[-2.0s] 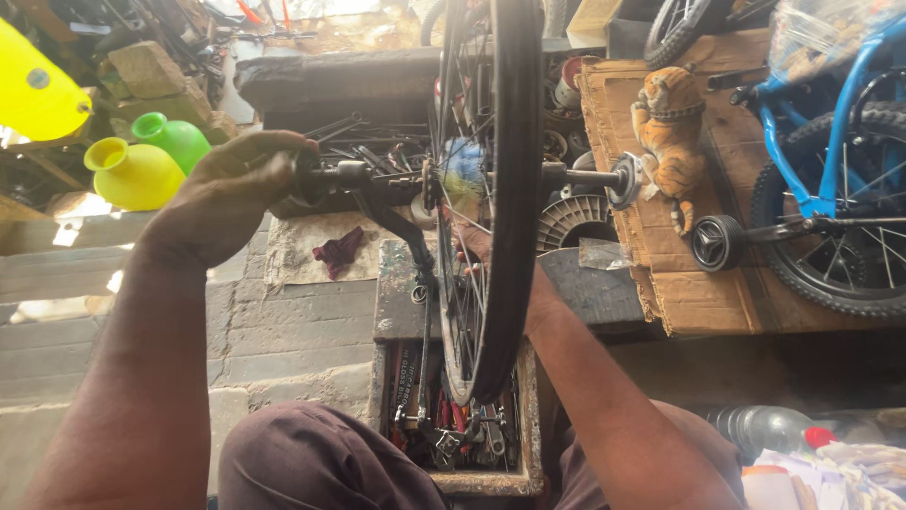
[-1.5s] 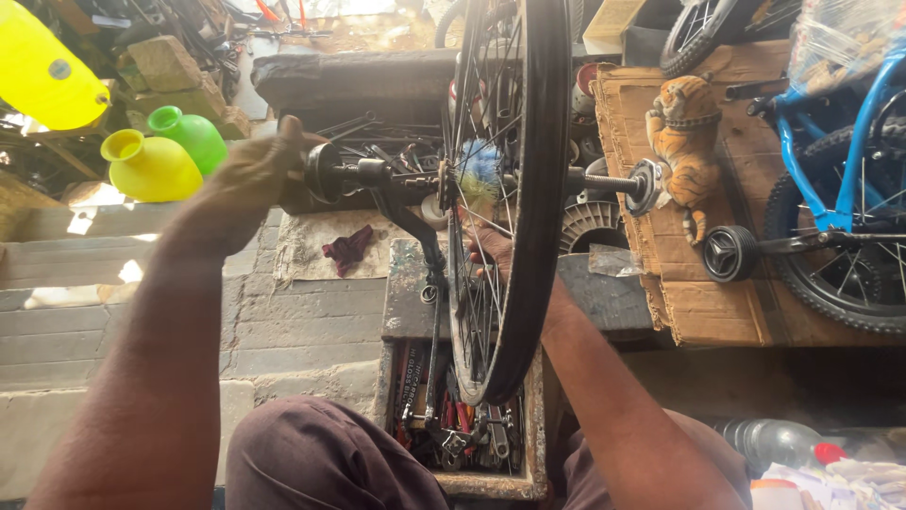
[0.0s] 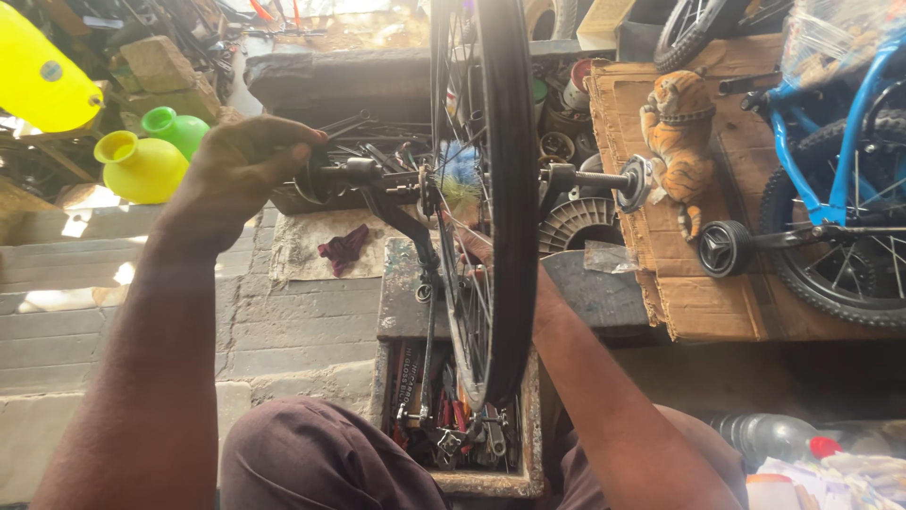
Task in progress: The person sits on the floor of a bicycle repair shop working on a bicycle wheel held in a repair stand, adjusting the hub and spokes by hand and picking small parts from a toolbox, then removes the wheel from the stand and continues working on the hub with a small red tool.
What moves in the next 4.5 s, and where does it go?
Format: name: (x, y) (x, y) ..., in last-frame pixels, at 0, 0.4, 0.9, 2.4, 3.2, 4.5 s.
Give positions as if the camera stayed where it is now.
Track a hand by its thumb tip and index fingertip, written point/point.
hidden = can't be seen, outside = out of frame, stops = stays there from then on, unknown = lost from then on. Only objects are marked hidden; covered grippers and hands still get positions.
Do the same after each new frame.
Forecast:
black spoked bicycle wheel: (481, 177) (480, 180) (492, 180) stops
left hand: (309, 146)/(321, 135) (352, 115)/(342, 157) (357, 121)/(331, 165) (356, 108)/(335, 157) (294, 122)/(319, 121) (298, 149)/(315, 139)
right hand: (461, 232)/(453, 224) (453, 238)/(447, 218) (463, 222)/(456, 227) (474, 227)/(470, 237) stops

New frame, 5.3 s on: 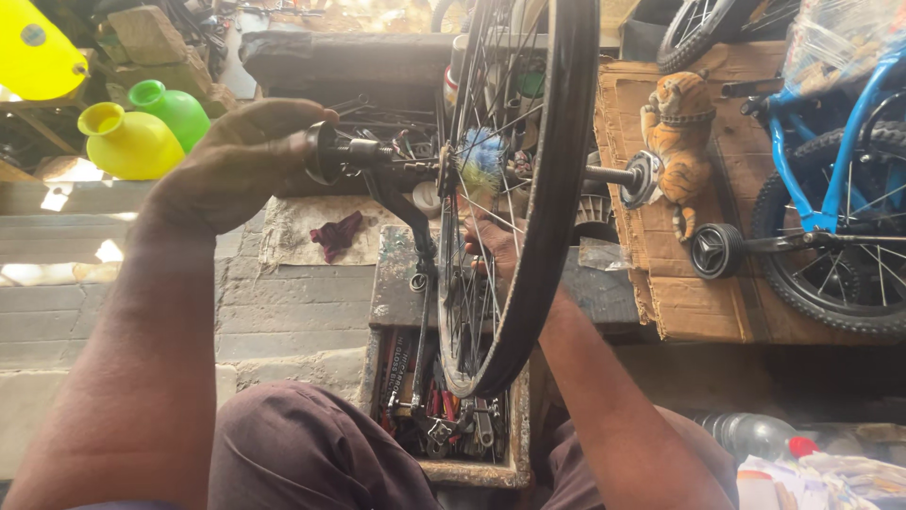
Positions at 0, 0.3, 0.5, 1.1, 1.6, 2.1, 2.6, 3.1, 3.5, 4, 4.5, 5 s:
black spoked bicycle wheel: (501, 169) (502, 168) (502, 169) (503, 169) (503, 167) (502, 170) (500, 168) (501, 168) (495, 167) (426, 147) (31, 403) (33, 454)
left hand: (303, 129)/(332, 115) (305, 126)/(332, 112) (303, 113)/(325, 141) (308, 114)/(332, 121) (312, 126)/(335, 110) (317, 125)/(334, 132) (329, 121)/(349, 114) (471, 88)/(474, 31) (609, 176)/(539, 56) (330, 283)/(221, 46) outside outside
right hand: (473, 217)/(467, 226) (473, 215)/(468, 225) (473, 214)/(469, 226) (474, 215)/(470, 225) (472, 212)/(468, 225) (471, 214)/(468, 223) (472, 215)/(468, 226) (468, 208)/(464, 212) (497, 201)/(459, 198) (489, 208)/(454, 184) (522, 337)/(500, 313) (673, 176)/(654, 150)

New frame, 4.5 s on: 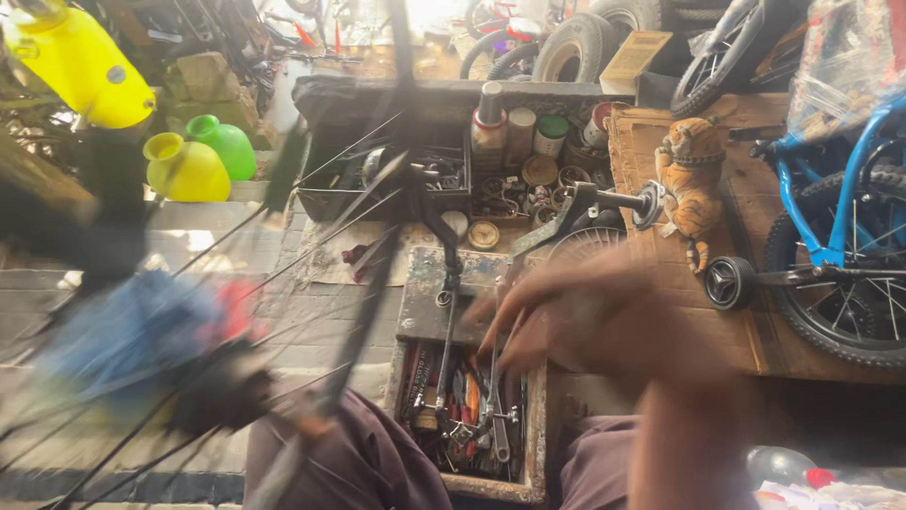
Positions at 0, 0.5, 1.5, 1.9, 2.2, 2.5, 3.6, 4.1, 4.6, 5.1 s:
black spoked bicycle wheel: (142, 354) (103, 424) (188, 454) (189, 464) (186, 468) (187, 469) (190, 468) (188, 468) (186, 461) (188, 454)
flat metal disc screw knob: (648, 204) (654, 205) (637, 199) (638, 201) (637, 202) (636, 202) (642, 199) (649, 203) (650, 199) (631, 196)
left hand: (94, 403)/(33, 342) (56, 462)/(23, 426) (163, 374)/(152, 387) (159, 390)/(151, 402) (158, 395)/(152, 404) (160, 397)/(153, 405) (167, 393)/(162, 404) (167, 390)/(159, 404) (164, 385)/(161, 391) (188, 385)/(182, 393)
right hand: (543, 307)/(524, 292) (676, 201)/(660, 179) (664, 186)/(638, 181) (670, 181)/(640, 190) (671, 186)/(642, 190) (670, 188)/(638, 185) (678, 196)/(681, 164) (686, 213)/(704, 160) (685, 191)/(709, 156) (720, 206)/(747, 142)

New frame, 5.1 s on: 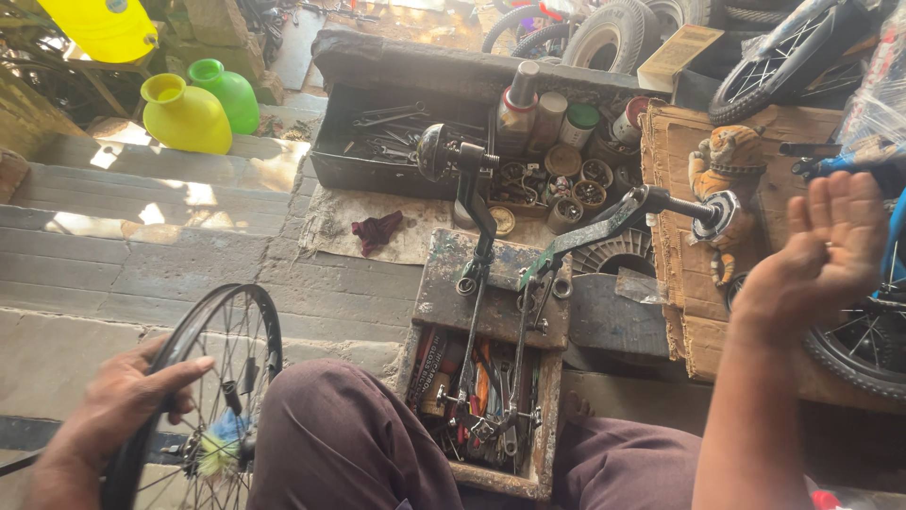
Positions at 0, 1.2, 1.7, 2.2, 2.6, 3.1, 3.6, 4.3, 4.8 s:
black spoked bicycle wheel: (210, 439) (265, 433) stops
left hand: (208, 365)/(199, 372) (443, 420)/(431, 358) (441, 418)/(426, 360) (441, 419)/(434, 385) (441, 422)/(438, 395) (441, 419)/(434, 390) stops
right hand: (798, 238)/(844, 175) (493, 439)/(404, 376) (474, 440)/(395, 384) (474, 433)/(394, 381) (466, 434)/(387, 387) (468, 427)/(390, 382) (471, 424)/(392, 381) (471, 431)/(390, 386) (468, 434)/(390, 389)

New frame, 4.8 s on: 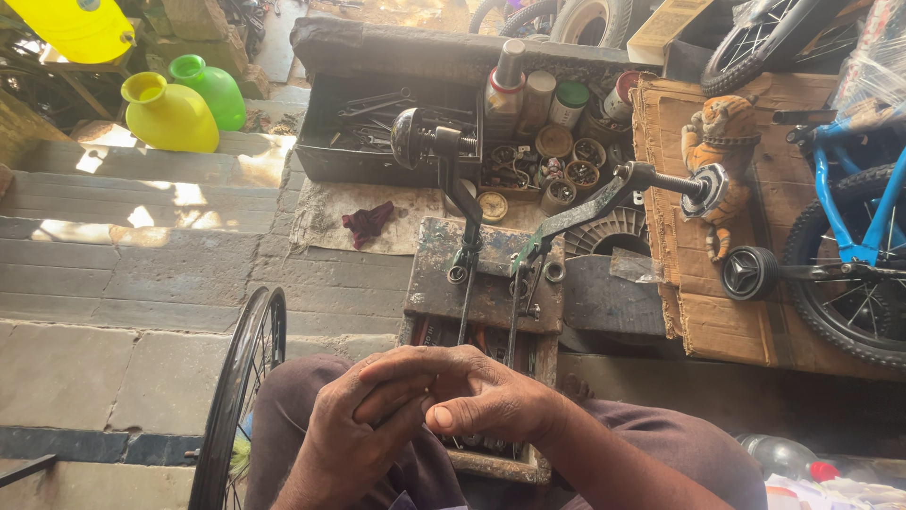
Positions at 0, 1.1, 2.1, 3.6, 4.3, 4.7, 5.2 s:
left hand: (424, 407)/(421, 371) (434, 405)/(417, 352) (429, 405)/(418, 349) (424, 420)/(414, 375) (427, 415)/(422, 369) (427, 421)/(414, 361) (409, 377)/(369, 346)
right hand: (443, 419)/(367, 377) (443, 426)/(369, 387) (444, 419)/(369, 382) (476, 378)/(377, 371) (479, 374)/(382, 368) (484, 381)/(378, 379) (445, 400)/(376, 342)

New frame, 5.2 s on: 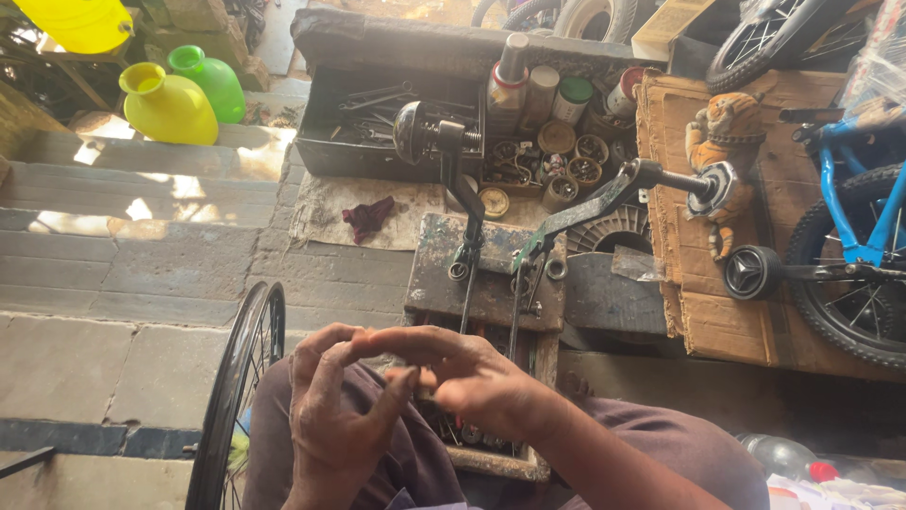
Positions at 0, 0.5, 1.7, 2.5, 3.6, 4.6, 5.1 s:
left hand: (409, 373)/(369, 341) (402, 399)/(387, 323) (393, 372)/(368, 334) (425, 379)/(424, 356) (405, 391)/(384, 319) (284, 354)/(281, 334) (428, 413)/(430, 357)
right hand: (447, 397)/(376, 337) outside/(344, 388) (549, 275)/(428, 272) (515, 292)/(411, 292) (543, 271)/(422, 278) (566, 260)/(439, 269) (549, 269)/(416, 279)

